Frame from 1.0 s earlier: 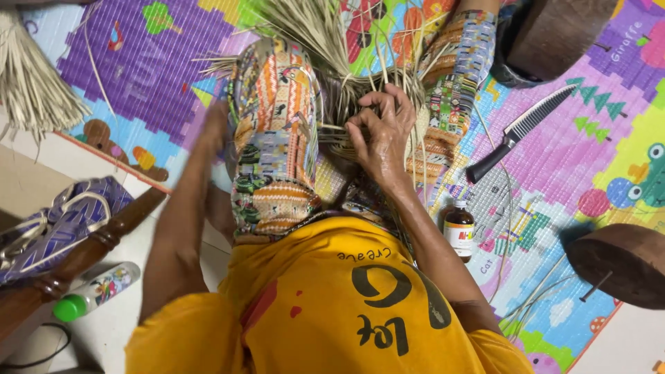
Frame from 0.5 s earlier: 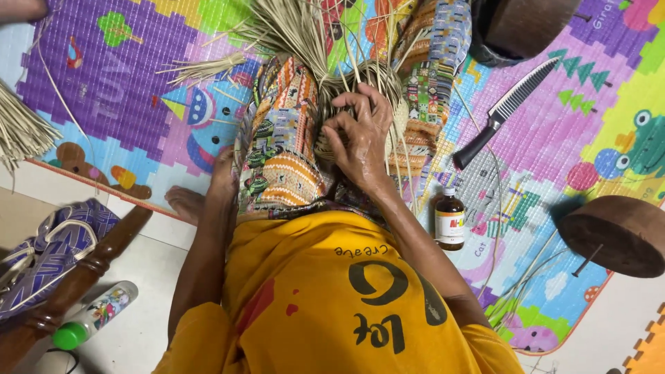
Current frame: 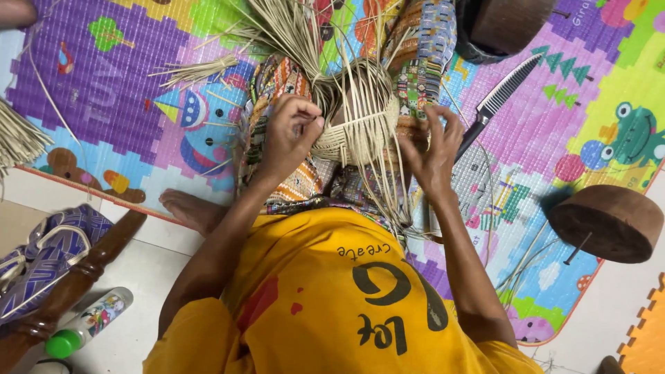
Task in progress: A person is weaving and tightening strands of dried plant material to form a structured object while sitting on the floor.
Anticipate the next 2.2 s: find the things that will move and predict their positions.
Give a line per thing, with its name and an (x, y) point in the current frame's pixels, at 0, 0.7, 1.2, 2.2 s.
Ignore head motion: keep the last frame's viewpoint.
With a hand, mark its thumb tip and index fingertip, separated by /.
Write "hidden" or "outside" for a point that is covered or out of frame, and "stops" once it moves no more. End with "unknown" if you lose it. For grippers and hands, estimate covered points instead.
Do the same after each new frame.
left hand: (319, 117)/(317, 111) (348, 126)/(342, 108) (350, 117)/(386, 80) (347, 120)/(348, 120)
right hand: (397, 135)/(420, 107) (361, 101)/(365, 105) (359, 134)/(365, 103) (358, 131)/(359, 122)

